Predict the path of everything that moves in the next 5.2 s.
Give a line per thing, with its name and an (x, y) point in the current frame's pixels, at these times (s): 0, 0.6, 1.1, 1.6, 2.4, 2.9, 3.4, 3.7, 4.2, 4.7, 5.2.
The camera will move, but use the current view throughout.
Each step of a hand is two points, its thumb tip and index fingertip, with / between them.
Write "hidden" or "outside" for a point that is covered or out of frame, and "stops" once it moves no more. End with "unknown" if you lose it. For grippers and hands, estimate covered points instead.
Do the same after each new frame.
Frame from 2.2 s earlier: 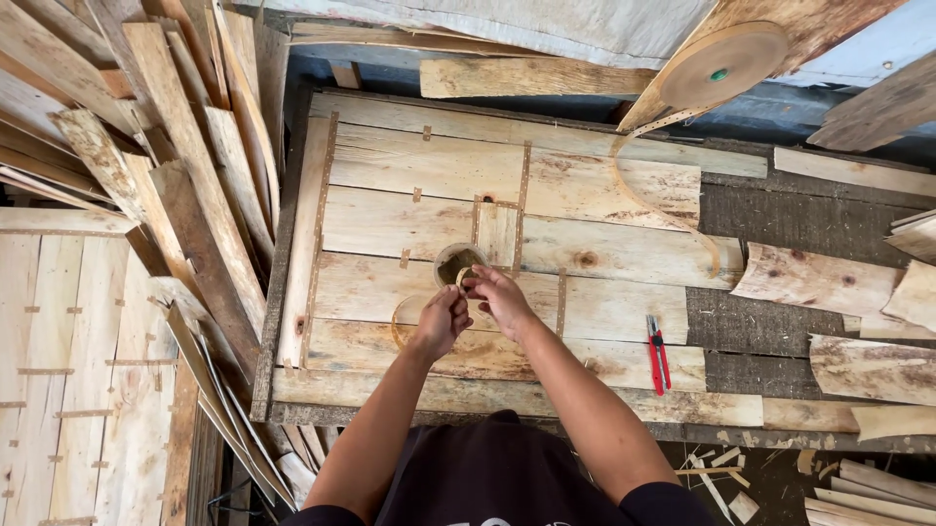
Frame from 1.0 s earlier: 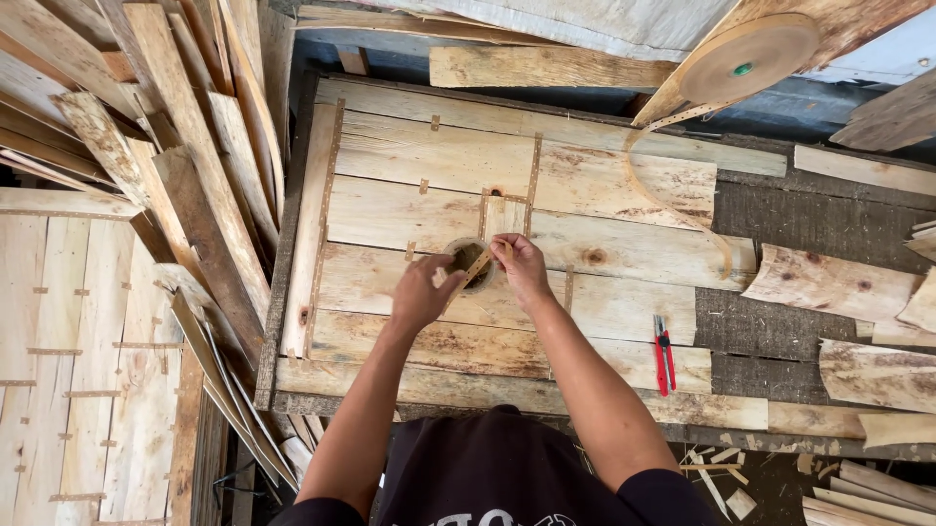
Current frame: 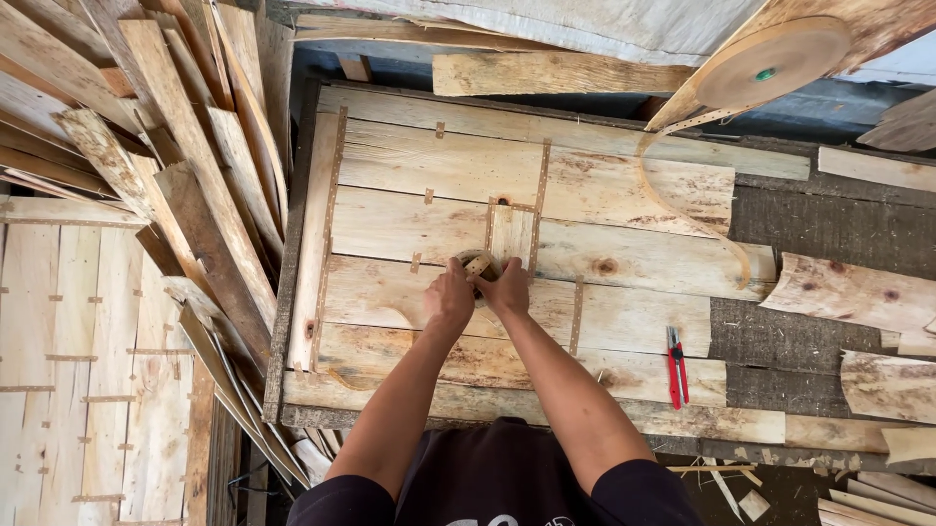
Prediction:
straight strip of brown paper tape: (477, 264) (478, 264) (471, 294) (467, 312) (501, 319) (556, 351) (579, 380) (568, 378) (565, 378) stops
left hand: (469, 283)/(455, 273) (467, 285)/(456, 278) (468, 324)/(455, 312) (462, 352)/(456, 341) (492, 366)/(488, 358) (544, 392)/(539, 392) (573, 424)/(560, 429) (562, 423)/(555, 426) (556, 419)/(549, 424) (559, 421)/(552, 422) (553, 364)/(554, 328)
right hand: (466, 275)/(501, 269) (468, 277)/(501, 270) (469, 270)/(504, 261) (471, 267)/(504, 259) (503, 273)/(509, 277) (572, 300)/(573, 304) (586, 334)/(588, 335) (571, 330)/(574, 332) (568, 331)/(575, 333) (567, 331)/(575, 332) (568, 328)/(580, 326)

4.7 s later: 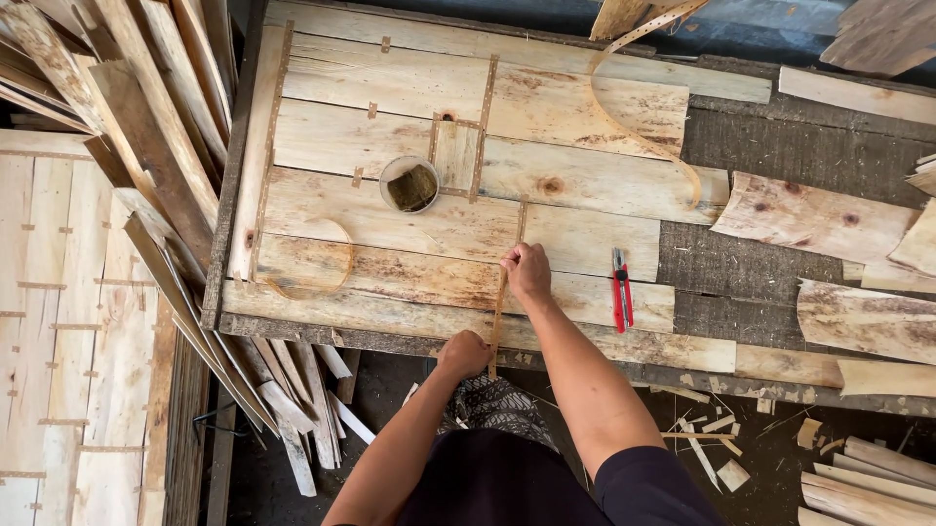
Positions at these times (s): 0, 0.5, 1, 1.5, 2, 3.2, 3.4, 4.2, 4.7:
left hand: (491, 349)/(486, 352) (482, 289)/(484, 253) stops
right hand: (503, 261)/(511, 262) (505, 259)/(516, 257) (501, 253)/(516, 265) (493, 257)/(520, 265) (505, 252)/(519, 263) (496, 267)/(519, 264) (494, 269)/(518, 263) (491, 274)/(519, 262) (488, 283)/(515, 263)

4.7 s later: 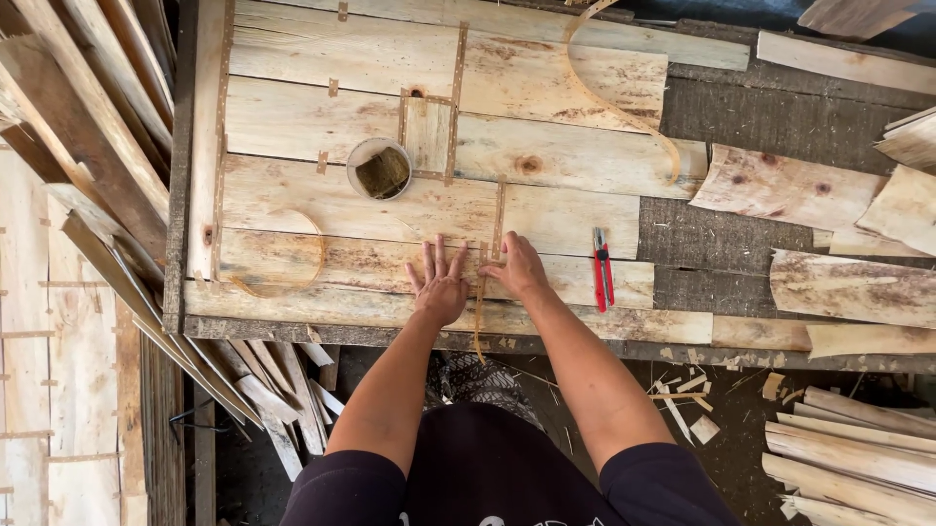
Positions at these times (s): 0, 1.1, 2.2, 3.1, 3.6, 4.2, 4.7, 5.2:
left hand: (466, 279)/(465, 243) (479, 280)/(465, 242) (482, 297)/(465, 239) (484, 312)/(465, 243) (482, 313)/(463, 245) (487, 265)/(449, 218) stops
right hand: (477, 273)/(504, 250) (478, 277)/(502, 250) (478, 278)/(503, 247) (478, 283)/(502, 255) (476, 291)/(504, 242) (482, 295)/(503, 245) (481, 249)/(500, 253) (485, 257)/(503, 250)

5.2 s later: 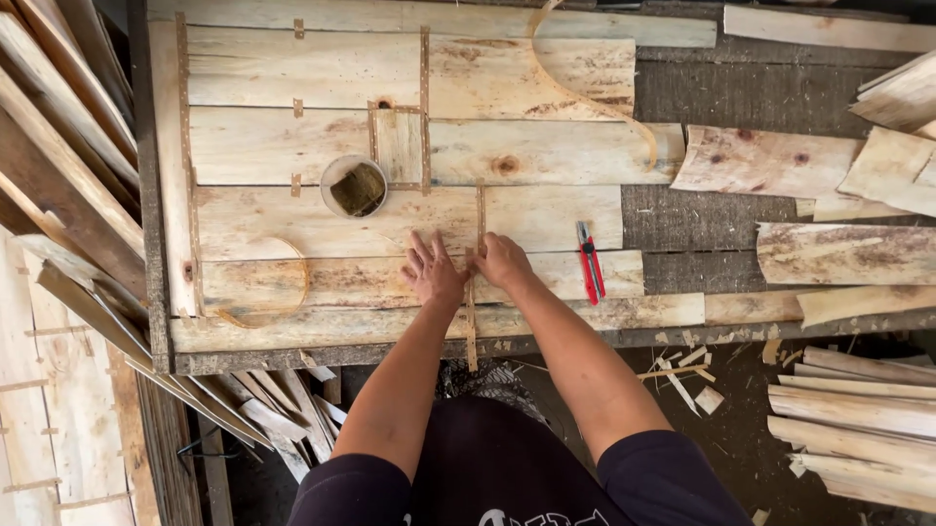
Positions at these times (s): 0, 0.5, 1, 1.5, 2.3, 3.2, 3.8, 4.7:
curled length of brown paper tape: (303, 297) (303, 297) (303, 297) (303, 297) (303, 297) (303, 297) (311, 282) (457, 251)
short piece of brown paper tape: hidden hidden hidden hidden (433, 323) (433, 314) (298, 288) (353, 293)
left hand: (472, 274)/(433, 228) (458, 294)/(447, 241) (479, 347)/(454, 354) (497, 350)/(491, 351) (443, 342)/(434, 344) (441, 324)/(436, 325) (336, 299)/(332, 296) (365, 302)/(366, 300)
right hand: (470, 261)/(488, 252) (473, 313)/(487, 257) (469, 310)/(489, 263) (470, 311)/(492, 271) (473, 315)/(490, 282) (473, 315)/(487, 289) (470, 299)/(497, 288) (406, 278)/(406, 281)

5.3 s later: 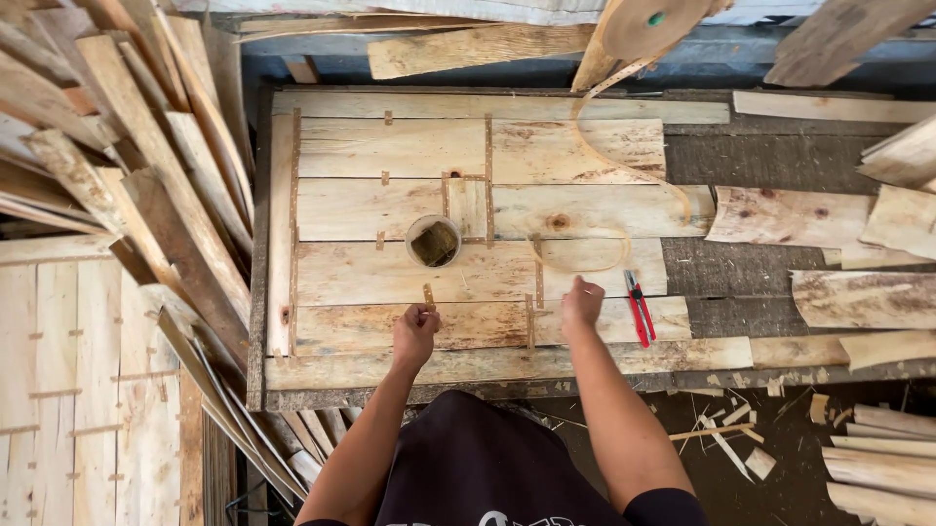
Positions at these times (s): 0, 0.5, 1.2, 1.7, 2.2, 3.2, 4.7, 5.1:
small plastic cup with sponge: (433, 243) (431, 240) (486, 255) stops
curled length of brown paper tape: (592, 267) (612, 264) stops
short piece of brown paper tape: (429, 297) (429, 300) (479, 276) (490, 261) (489, 253) (473, 286) (415, 323) (415, 322)
left hand: (435, 311)/(433, 310) (431, 315)/(431, 320) (476, 293)/(470, 298) (480, 279)/(473, 286) (482, 268)/(472, 279) (466, 307)/(464, 315) (415, 342)/(415, 347) (414, 342)/(414, 349)
right hand: (583, 273)/(579, 282) (444, 251)/(459, 255) (493, 278)/(490, 270) (492, 258)/(498, 258) (478, 262)/(510, 243) (509, 244)/(519, 252) (414, 299)/(420, 300) (412, 301)/(420, 299)

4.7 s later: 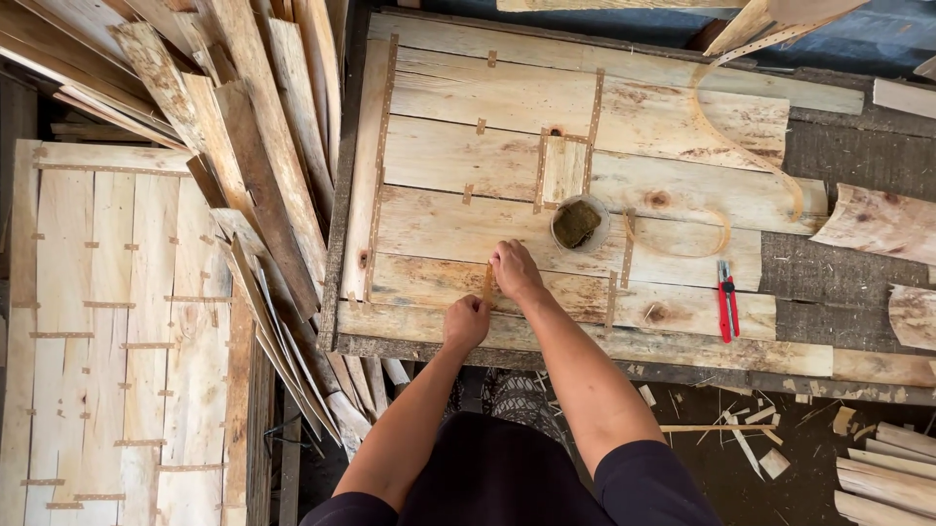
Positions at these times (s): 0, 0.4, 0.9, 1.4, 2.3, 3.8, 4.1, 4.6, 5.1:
right hand: (492, 257)/(497, 259) (489, 258)/(497, 258) (490, 255)/(499, 254) (488, 256)/(499, 255) (482, 269)/(499, 251) (481, 265)/(500, 249) (484, 262)/(504, 249) (495, 258)/(510, 251) (503, 289)/(500, 275)

